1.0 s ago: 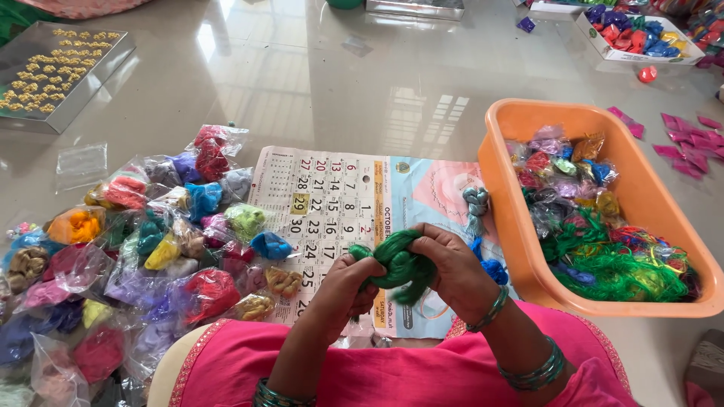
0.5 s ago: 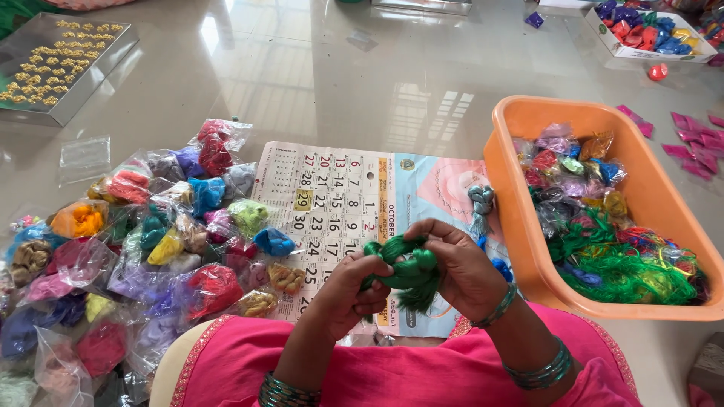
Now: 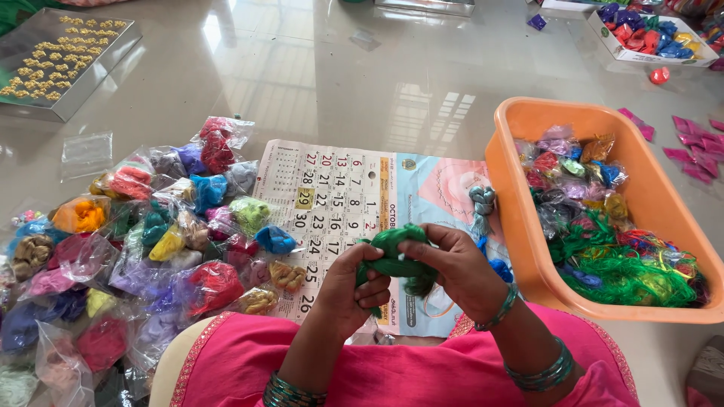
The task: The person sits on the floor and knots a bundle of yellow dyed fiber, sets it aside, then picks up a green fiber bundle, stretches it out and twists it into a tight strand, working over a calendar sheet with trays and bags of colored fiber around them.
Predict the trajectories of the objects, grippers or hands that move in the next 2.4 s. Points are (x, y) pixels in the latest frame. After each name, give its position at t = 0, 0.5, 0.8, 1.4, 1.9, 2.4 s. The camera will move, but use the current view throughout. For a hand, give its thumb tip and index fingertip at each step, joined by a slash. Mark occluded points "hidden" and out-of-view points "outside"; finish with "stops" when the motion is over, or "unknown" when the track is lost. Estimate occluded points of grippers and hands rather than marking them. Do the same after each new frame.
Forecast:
green fiber bundle: (398, 256) (431, 212) (449, 201) (567, 210) (523, 223) (444, 242)
left hand: (375, 251)/(368, 263) (370, 243)/(385, 255) (380, 248)/(375, 261) (397, 287)/(407, 304) (357, 248)/(365, 260) (347, 236)/(344, 241)
right hand: (411, 246)/(402, 242) (490, 191)/(481, 212) (512, 184)/(507, 197) outside (639, 194)/(647, 196) (526, 222)/(532, 222)

